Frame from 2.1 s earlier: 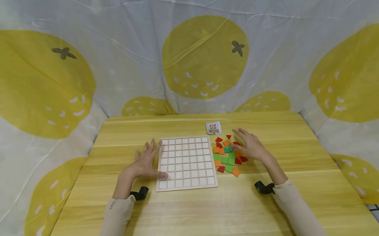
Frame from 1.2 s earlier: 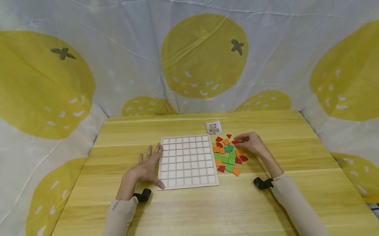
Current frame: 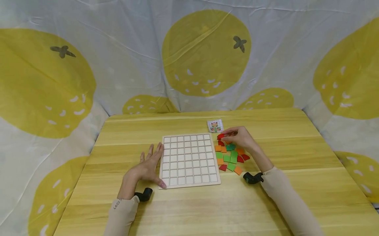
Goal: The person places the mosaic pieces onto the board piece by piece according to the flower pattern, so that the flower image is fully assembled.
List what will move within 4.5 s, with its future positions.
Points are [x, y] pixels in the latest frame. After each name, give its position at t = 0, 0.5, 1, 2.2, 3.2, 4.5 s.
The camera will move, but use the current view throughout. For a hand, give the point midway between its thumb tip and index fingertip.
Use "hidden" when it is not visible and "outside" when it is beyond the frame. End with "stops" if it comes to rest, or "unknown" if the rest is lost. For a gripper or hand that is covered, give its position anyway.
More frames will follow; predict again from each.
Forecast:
red quarter-circle tile: [221, 136] [204, 140] [197, 144] stops
right hand: [219, 137] [201, 141] [194, 144] [192, 144] [193, 143] [227, 134]

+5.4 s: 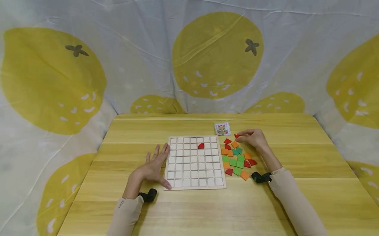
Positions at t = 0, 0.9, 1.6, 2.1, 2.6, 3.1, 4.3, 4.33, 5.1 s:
red triangle tile: [236, 136] [235, 137] [212, 135] [193, 144] stops
right hand: [234, 138] [233, 138] [208, 136] [190, 145] [190, 147] [190, 146] [224, 144] stops

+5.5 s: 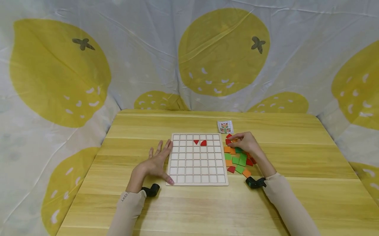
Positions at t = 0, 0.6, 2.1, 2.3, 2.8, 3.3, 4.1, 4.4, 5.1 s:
red quarter-circle tile: [229, 142] [225, 138] [190, 143] stops
right hand: [225, 143] [221, 139] [187, 144] [186, 144] [186, 144] [191, 141] [223, 140] [226, 142] [232, 142]

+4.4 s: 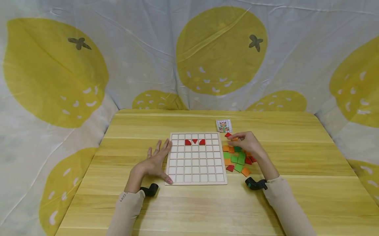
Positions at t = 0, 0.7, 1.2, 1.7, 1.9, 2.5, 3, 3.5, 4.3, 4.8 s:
orange square tile: [235, 140] [234, 141] [235, 139] [233, 140] [233, 140] [212, 142] [202, 145] stops
right hand: [225, 141] [231, 141] [232, 140] [231, 141] [231, 141] [210, 143] [199, 146] [199, 146] [215, 138] [224, 145]

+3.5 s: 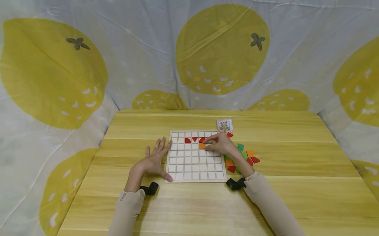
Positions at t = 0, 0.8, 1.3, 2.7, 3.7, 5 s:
orange square tile: [227, 149] [227, 149] [227, 149] [230, 142] [197, 146] [195, 146]
right hand: [200, 147] [216, 139] [225, 146] [227, 143] [195, 147] [194, 145]

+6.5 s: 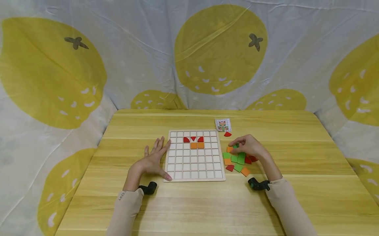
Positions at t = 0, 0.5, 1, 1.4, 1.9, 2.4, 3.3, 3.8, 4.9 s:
orange square tile: [230, 149] [228, 145] [226, 144] [214, 142] [191, 145] [189, 146] stops
right hand: [226, 150] [226, 147] [224, 146] [211, 143] [188, 147] [186, 147] [183, 147] [202, 142] [237, 146]

